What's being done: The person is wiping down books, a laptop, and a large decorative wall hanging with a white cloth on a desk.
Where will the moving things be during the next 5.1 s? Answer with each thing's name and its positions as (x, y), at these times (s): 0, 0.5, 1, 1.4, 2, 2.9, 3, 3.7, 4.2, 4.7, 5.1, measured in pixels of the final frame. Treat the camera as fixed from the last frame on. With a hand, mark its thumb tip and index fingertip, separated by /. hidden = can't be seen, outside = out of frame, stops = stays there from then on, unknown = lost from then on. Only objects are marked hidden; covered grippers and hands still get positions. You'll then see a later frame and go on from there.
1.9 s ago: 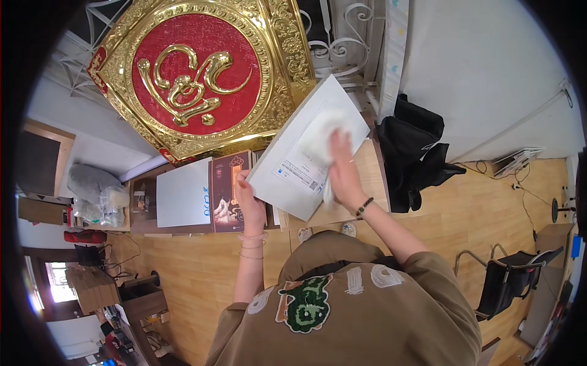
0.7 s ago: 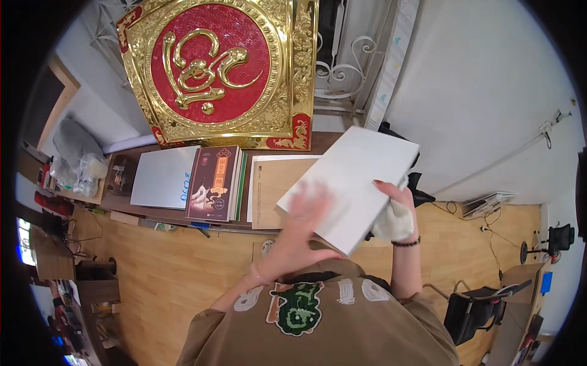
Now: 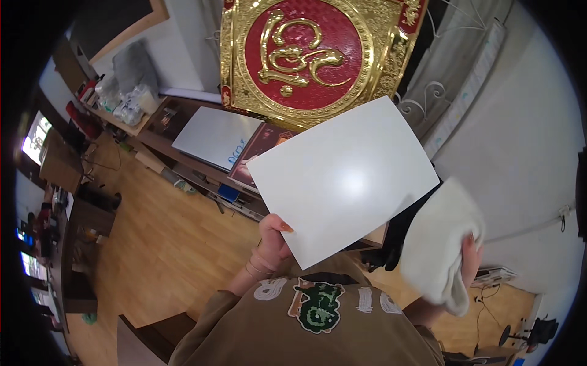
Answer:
white cloth: (440, 242) (296, 120) (218, 107) (236, 191) (217, 194) (259, 188) (261, 190) (348, 231) (340, 179) (358, 179) (335, 169)
large white book: (341, 179) (284, 178) (213, 136) (188, 149) (196, 139) (216, 137) stops
left hand: (276, 224)/(302, 199) (248, 241)/(265, 208) (172, 192)/(193, 163) (143, 165)/(158, 161) (157, 151)/(164, 148) (179, 146)/(183, 140) (181, 146)/(185, 140) (183, 143)/(181, 133) (299, 239)/(313, 210) (302, 226)/(314, 207) (301, 224)/(314, 207)
right hand: (453, 232)/(456, 214) (289, 184)/(273, 154) (229, 145)/(215, 116) (231, 158)/(244, 152) (217, 161)/(225, 164) (266, 189)/(271, 190) (271, 189)/(276, 190) (365, 230)/(370, 222) (321, 205)/(328, 189) (346, 204)/(350, 187) (322, 196)/(321, 179)

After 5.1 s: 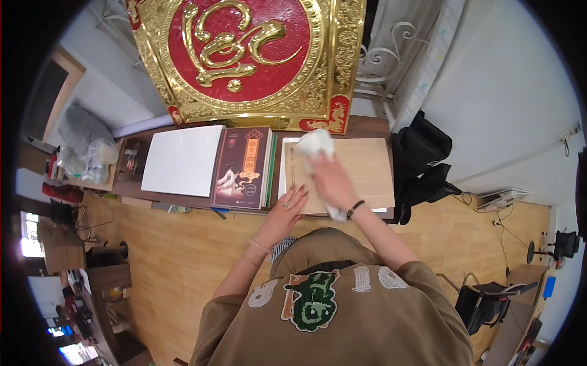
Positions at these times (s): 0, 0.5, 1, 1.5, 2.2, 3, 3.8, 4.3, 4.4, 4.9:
white cloth: (316, 147) (348, 165) (376, 181) (405, 163) (351, 213) (357, 184) (360, 211) (185, 211) (218, 195) (231, 165)
brown paper envelope: (344, 174) (344, 174) (344, 174) (340, 171) (247, 163) (176, 164) (156, 171) stops
white paper envelope: (283, 165) (283, 165) (283, 165) (283, 165) (283, 165) (283, 165) (332, 104) (163, 181) (167, 179) (176, 166)
left hand: (301, 217)/(307, 195) (292, 215)/(303, 197) (284, 216)/(294, 203) (279, 192)/(286, 183) (165, 241)/(188, 198) (168, 193)/(161, 187) (187, 212)/(181, 194) (141, 210)/(148, 195) (142, 201)/(150, 188) (156, 183)/(173, 190)
right hand: (312, 180)/(305, 164) (354, 194)/(347, 178) (375, 224)/(368, 200) (407, 186)/(413, 160) (335, 178)/(335, 179) (344, 223)/(349, 200) (372, 179)/(367, 173) (202, 225)/(192, 220) (230, 207)/(220, 200) (233, 186)/(227, 159)

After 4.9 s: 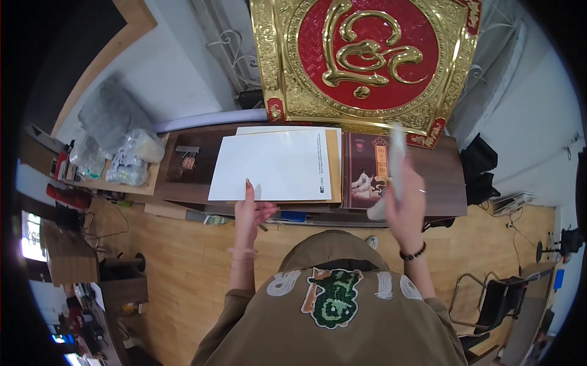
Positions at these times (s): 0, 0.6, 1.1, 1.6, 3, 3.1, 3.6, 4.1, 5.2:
white cloth: (394, 167) (451, 186) (443, 166) (436, 159) (412, 179) (419, 173) (446, 180) (420, 199) (428, 185)
left hand: (251, 184)/(265, 194) (292, 194)/(301, 201) (399, 212)/(405, 202) (412, 189)/(404, 168) (412, 184)/(405, 166) (411, 184)/(405, 165) (439, 181)/(435, 177) (417, 205)/(400, 185) (412, 212)/(393, 191)
right hand: (389, 187)/(396, 161) (439, 193)/(449, 183) (435, 188)/(439, 174) (433, 177)/(434, 160) (428, 199)/(420, 186) (433, 193)/(427, 182) (458, 166)/(447, 159) (427, 210)/(419, 195) (437, 192)/(431, 178)

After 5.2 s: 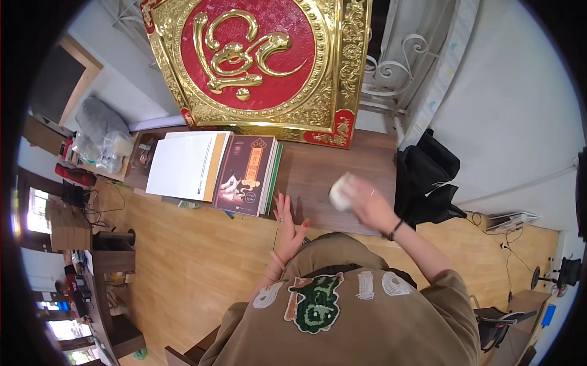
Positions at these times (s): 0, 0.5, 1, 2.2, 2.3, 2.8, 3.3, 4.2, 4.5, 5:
white cloth: (342, 192) (341, 190) (376, 181) (344, 184) (346, 180) (329, 134) (350, 76) (352, 9) (349, 20) (341, 10)
left hand: (309, 222)/(287, 195) (314, 223)/(299, 197) (247, 308)/(223, 228) (220, 118)/(205, 89) (257, 141)/(240, 105) (279, 137)/(260, 88) (308, 110)/(275, 55) (307, 111)/(283, 57) (313, 113)/(288, 57) (312, 109)/(287, 56)
right hand: (356, 201)/(345, 185) (357, 194)/(347, 180) (372, 199)/(374, 178) (355, 176)/(339, 158) (357, 174)/(341, 155) (334, 139)/(333, 132) (359, 101)/(354, 71) (373, 24)/outside (362, 28)/(338, 5) (353, 18)/outside

